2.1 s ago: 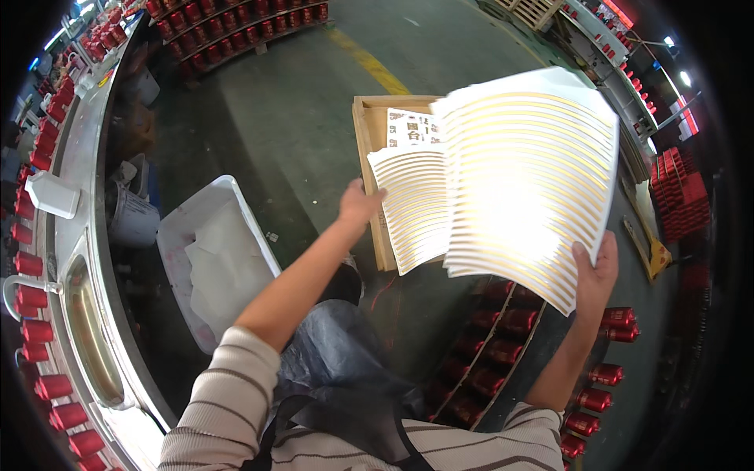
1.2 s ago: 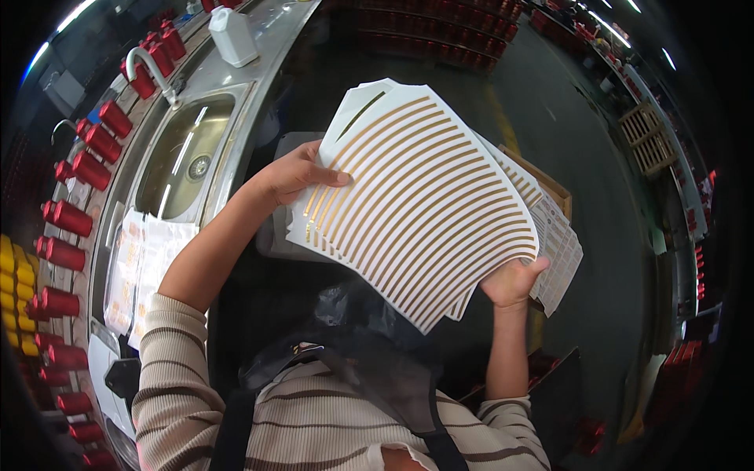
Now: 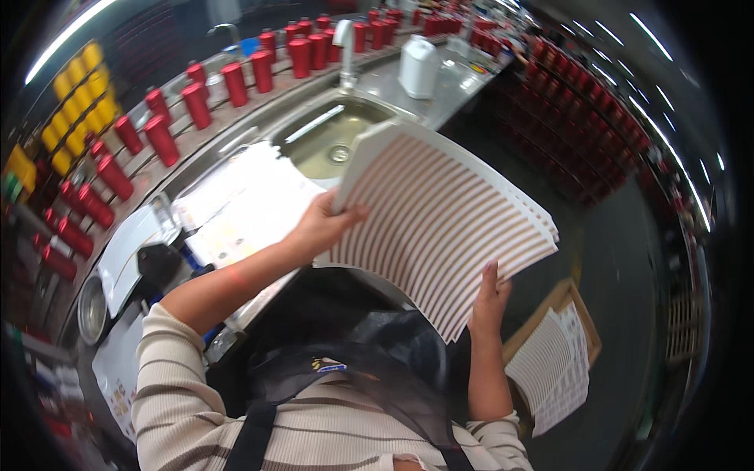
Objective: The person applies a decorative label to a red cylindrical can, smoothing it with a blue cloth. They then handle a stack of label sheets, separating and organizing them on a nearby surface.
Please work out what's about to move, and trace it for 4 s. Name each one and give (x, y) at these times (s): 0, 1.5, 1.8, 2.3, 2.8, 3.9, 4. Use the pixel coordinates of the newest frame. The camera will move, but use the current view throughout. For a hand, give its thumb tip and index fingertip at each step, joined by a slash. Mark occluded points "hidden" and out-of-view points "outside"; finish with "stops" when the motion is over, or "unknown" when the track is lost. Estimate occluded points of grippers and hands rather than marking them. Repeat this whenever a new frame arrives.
large stack of gold-striped label sheets: (438, 218) (140, 73) (131, 77) (105, 116) (163, 103) (221, 62) (223, 62)
left hand: (368, 210)/(372, 200) (125, 109)/(119, 103) (98, 90)/(92, 83) (97, 100)/(98, 91) (169, 66)/(168, 72) (224, 56)/(206, 45) (224, 58)/(204, 46)
right hand: (489, 264)/(486, 254) (188, 70)/(188, 62) (182, 58)/(189, 43) (190, 107)/(187, 90) (180, 137)/(180, 104) (241, 86)/(243, 64) (245, 82)/(246, 60)

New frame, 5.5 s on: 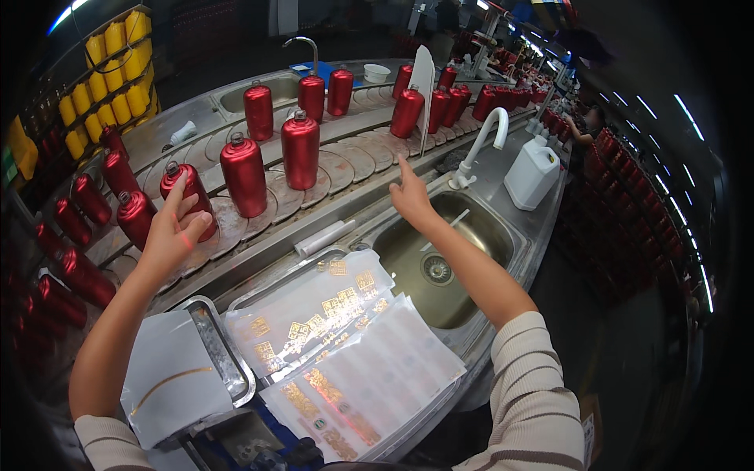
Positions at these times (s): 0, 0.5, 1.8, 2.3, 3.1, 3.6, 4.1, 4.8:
second stack of gold-striped label sheets: hidden (561, 467) (561, 467) (577, 462) (600, 453) (601, 457) (591, 459) (614, 396)
left hand: (205, 215)/(184, 173) (226, 254)/(206, 200) outside/(362, 467) outside unknown
right hand: (396, 186)/(404, 155) (523, 366)/(533, 341) (441, 450)/(449, 437) (653, 200)/(649, 174) outside outside (578, 468)/(577, 468) outside/(613, 455)

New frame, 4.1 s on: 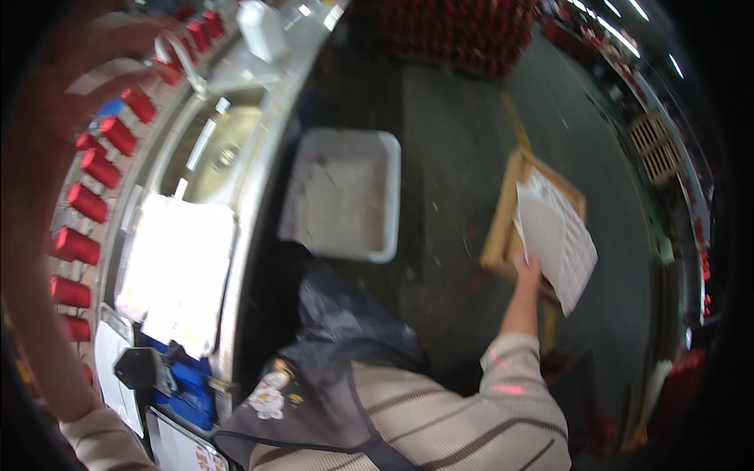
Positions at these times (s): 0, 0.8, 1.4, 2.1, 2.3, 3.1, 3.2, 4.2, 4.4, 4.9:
second stack of gold-striped label sheets: (544, 239) (488, 165) (435, 192) (553, 243) (560, 236) hidden hidden hidden hidden hidden
left hand: (72, 71)/outside (352, 112)/(317, 100) (390, 141)/(378, 127) (389, 51)/(377, 51) (359, 39)/(351, 41) (319, 12)/(316, 14) (310, 5)/(309, 7) (269, 0)/(260, 1) outside outside
right hand: (527, 252)/(529, 252) (517, 259)/(522, 233) (480, 255)/(476, 239) (541, 262)/(551, 270) (536, 241)/(548, 247) (532, 137)/(531, 136) (537, 127)/(536, 128) (472, 24)/(465, 22) (459, 16)/(455, 19) (435, 13)/(433, 16)

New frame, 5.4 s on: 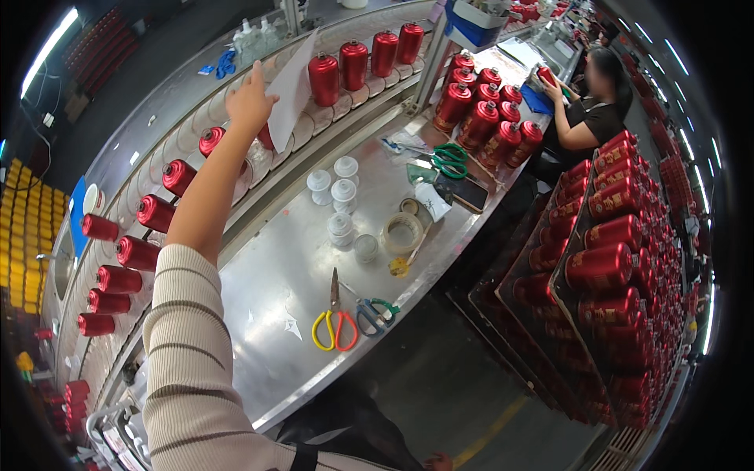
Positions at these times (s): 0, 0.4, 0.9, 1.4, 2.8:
single white label sheet: (290, 92) (315, 74) (350, 61) (350, 61) hidden
left hand: (270, 102)/(256, 69) (304, 117)/(288, 78) (283, 179)/(259, 144) (276, 225)/(247, 192) outside
right hand: (426, 464)/(425, 460) (419, 456)/(420, 452) (424, 457)/(427, 452) (427, 454)/(431, 446) (403, 440)/(402, 426)

